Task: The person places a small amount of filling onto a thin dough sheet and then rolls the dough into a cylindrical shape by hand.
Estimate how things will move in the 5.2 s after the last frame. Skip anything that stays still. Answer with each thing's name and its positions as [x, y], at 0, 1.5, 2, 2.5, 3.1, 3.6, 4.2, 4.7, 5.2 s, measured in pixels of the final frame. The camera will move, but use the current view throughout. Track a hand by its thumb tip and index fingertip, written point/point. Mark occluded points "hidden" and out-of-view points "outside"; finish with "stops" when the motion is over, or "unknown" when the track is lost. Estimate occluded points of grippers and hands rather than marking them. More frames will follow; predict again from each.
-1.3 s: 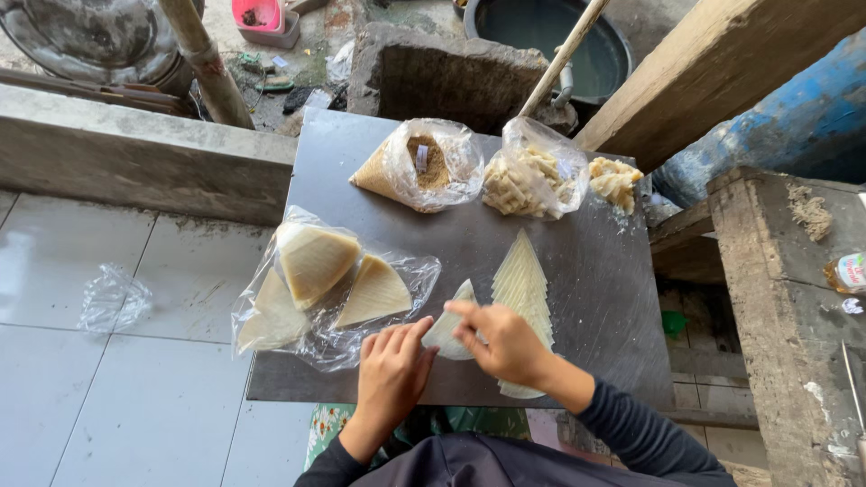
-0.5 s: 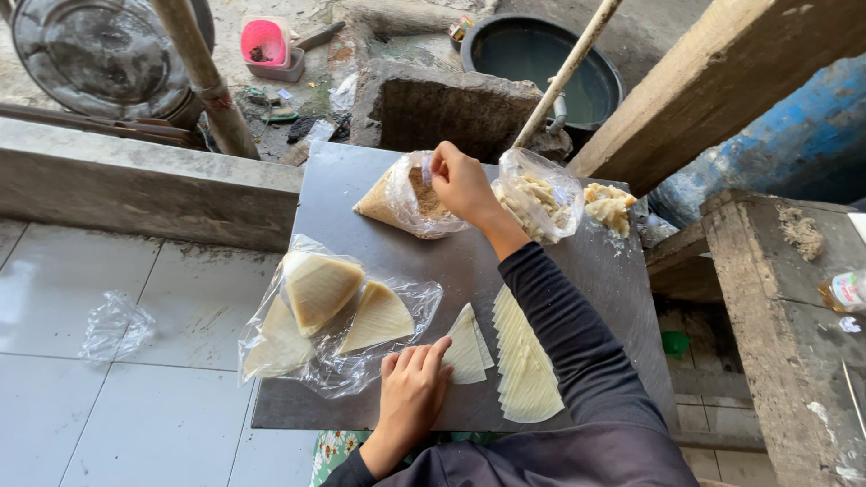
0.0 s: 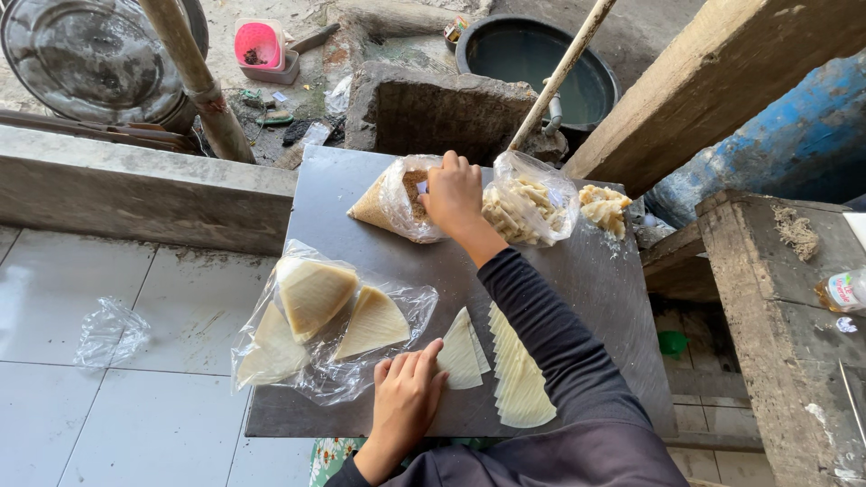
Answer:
small white plastic scoop: [422, 187] [438, 188] [474, 324] [456, 386] [464, 374] [471, 364] [426, 214] hidden hidden
left hand: [442, 375]/[436, 341] [441, 374]/[432, 342] [434, 379]/[428, 351] [428, 378]/[427, 351] [431, 375]/[432, 350] [433, 375]/[434, 344] [440, 373]/[441, 339] [456, 369]/[460, 340] [462, 368]/[467, 341]
right hand: [423, 198]/[437, 188] [439, 193]/[441, 187] [482, 315]/[477, 311] [466, 368]/[463, 366] [478, 381]/[475, 375] [484, 347]/[484, 343] [436, 210]/[431, 198] [494, 387]/[505, 379] [490, 377]/[495, 376]

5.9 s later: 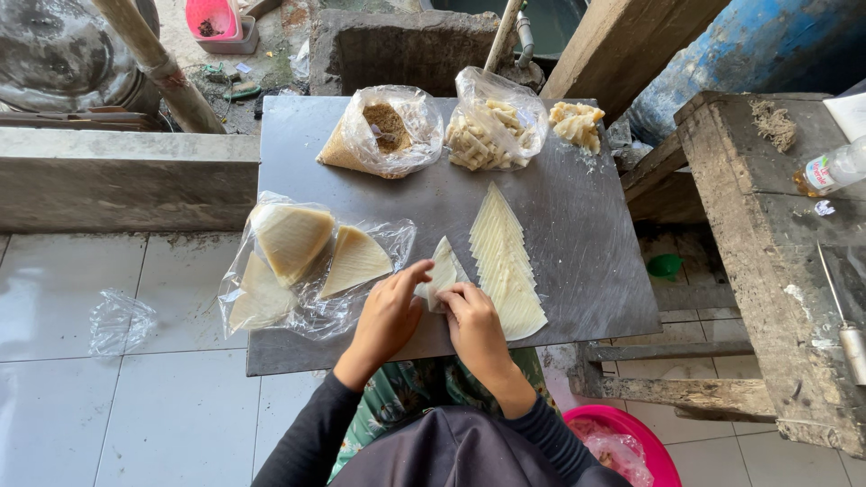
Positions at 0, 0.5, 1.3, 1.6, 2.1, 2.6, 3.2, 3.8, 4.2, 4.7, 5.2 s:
thin triangular dough sheet: [444, 276] [445, 269] [443, 266] [438, 268] [439, 268] [440, 273] [440, 268] [439, 259] stops
left hand: [416, 299]/[427, 262] [429, 291]/[436, 271] [432, 289]/[436, 270] [432, 281]/[422, 253] [428, 280]/[422, 260] [428, 275]/[431, 261] [426, 272]/[425, 256] [430, 254]/[425, 236] [437, 276]/[417, 230] [431, 303]/[443, 275] [432, 319]/[446, 293]
right hand: [447, 307]/[440, 294] [440, 305]/[440, 293] [445, 297]/[451, 288] [440, 285]/[450, 281] [444, 283]/[450, 279] [447, 280]/[450, 276] [444, 278]/[450, 271] [448, 262]/[453, 256] [446, 251]/[452, 238] [464, 263]/[444, 257] [470, 264]/[438, 262]

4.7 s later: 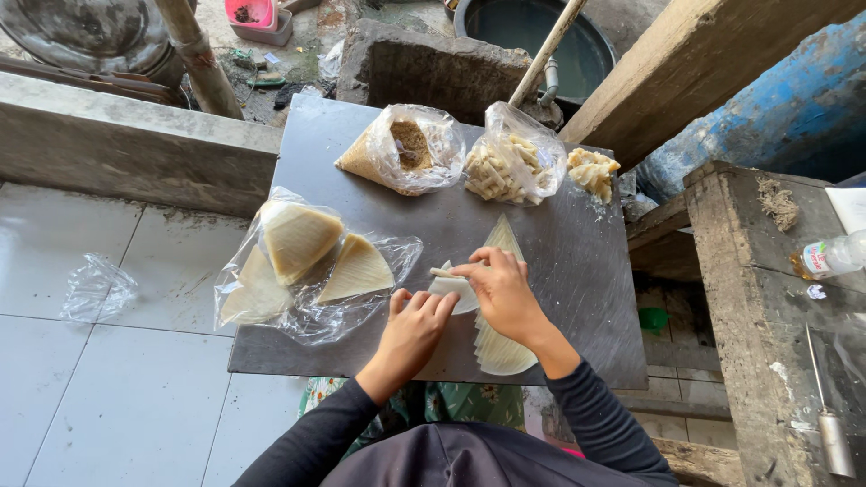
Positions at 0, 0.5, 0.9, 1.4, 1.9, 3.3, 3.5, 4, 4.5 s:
thin triangular dough sheet: [447, 273] [445, 276] [452, 269] [448, 262] [467, 226] stops
small white plastic scoop: hidden hidden hidden hidden hidden hidden [411, 144] [447, 197] [443, 304]
left hand: [434, 318]/[452, 293] [434, 335]/[451, 311] [445, 332]/[456, 306] [448, 340]/[454, 315] [446, 341]/[453, 316] [419, 307]/[429, 274] [421, 302]/[430, 273] [423, 308]/[418, 280] [418, 312]/[412, 281]
right hand: [474, 283]/[456, 274] [480, 286]/[448, 278] [486, 273]/[458, 262] [489, 271]/[457, 267] [494, 235]/[478, 219] [416, 149]/[410, 152] [422, 147]/[418, 146] [463, 197]/[457, 193] [459, 294]/[449, 296]

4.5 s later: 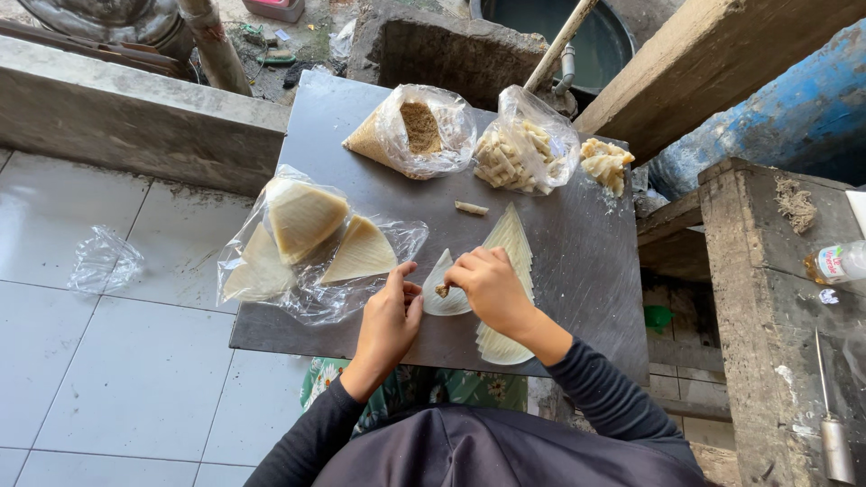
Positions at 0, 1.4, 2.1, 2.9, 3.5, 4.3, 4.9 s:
small white plastic scoop: [442, 289] hidden [419, 124] stops
left hand: [417, 297]/[411, 265] [414, 298]/[411, 269] [422, 298]/[419, 266] [443, 294]/[433, 261] [438, 295]/[434, 260] [438, 304]/[448, 283] [440, 294]/[441, 271]
right hand: [458, 281]/[449, 282] [463, 284]/[460, 290] [439, 163]/[443, 155] [468, 305]/[476, 302] [453, 298]/[450, 285] [447, 321]/[446, 300] [454, 297]/[448, 290]

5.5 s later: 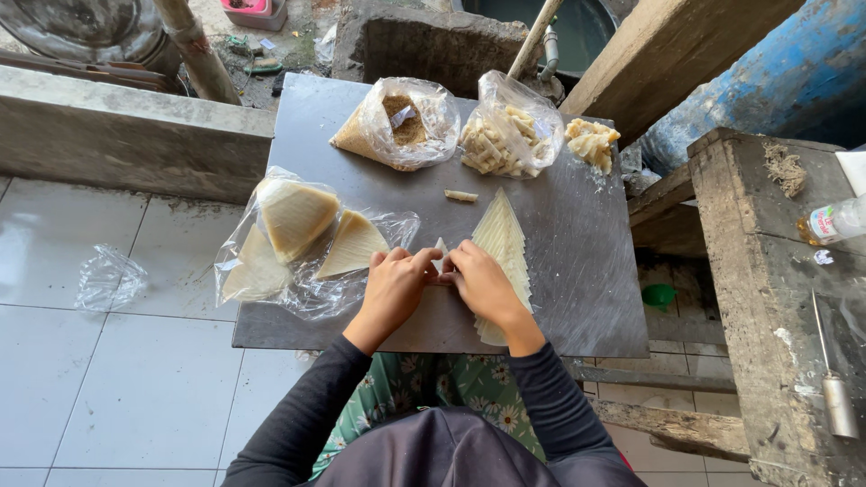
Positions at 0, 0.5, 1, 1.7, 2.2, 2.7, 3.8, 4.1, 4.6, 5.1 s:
thin triangular dough sheet: [441, 262] [440, 262] [440, 261] [439, 261] [435, 248] [429, 245] [465, 187] stops
thin triangular dough sheet: hidden hidden hidden hidden hidden hidden [506, 300] [507, 296] [564, 292] [458, 244]
left hand: [430, 273]/[438, 255] [437, 272]/[429, 254] [433, 271]/[435, 261] [428, 262]/[433, 251] [425, 230]/[415, 189] [436, 258]/[423, 221] [482, 305]/[491, 274] [480, 307]/[491, 273] [474, 310]/[491, 278] [385, 282]/[395, 259]
right hand: [446, 274]/[448, 269] [446, 274]/[452, 271] [448, 279]/[447, 272] [447, 271]/[446, 265] [434, 234]/[446, 219] [440, 244]/[440, 236] [487, 321]/[504, 308] [510, 315]/[511, 309] [575, 285]/[566, 278] [462, 247]/[463, 242]

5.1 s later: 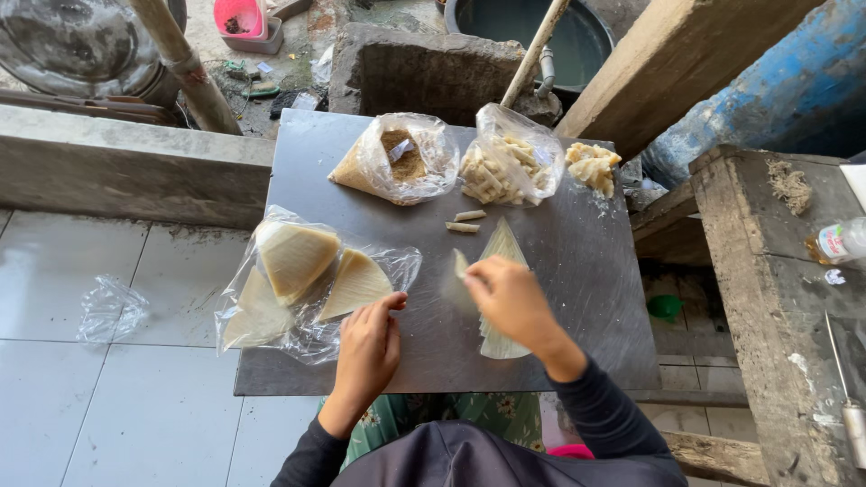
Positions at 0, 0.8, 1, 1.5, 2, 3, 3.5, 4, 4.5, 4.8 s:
thin triangular dough sheet: [463, 273] [445, 297] stops
small white plastic scoop: [399, 150] hidden hidden hidden hidden [463, 226] [448, 311] [451, 315] [463, 269] [401, 170]
left hand: [391, 321]/[400, 297] [426, 328]/[420, 300] [428, 327]/[422, 299] [427, 324]/[421, 298] [428, 322]/[420, 297] [431, 326]/[423, 300] [429, 327]/[425, 301] stops
right hand: [467, 281]/[468, 275] [393, 148]/[389, 149] [393, 142]/[390, 143] [408, 147]/[404, 146] [401, 154]/[400, 156] [469, 238]/[467, 231] [462, 306]/[453, 309] [465, 313]/[466, 314] [479, 266]/[466, 263] [414, 152]/[417, 149]

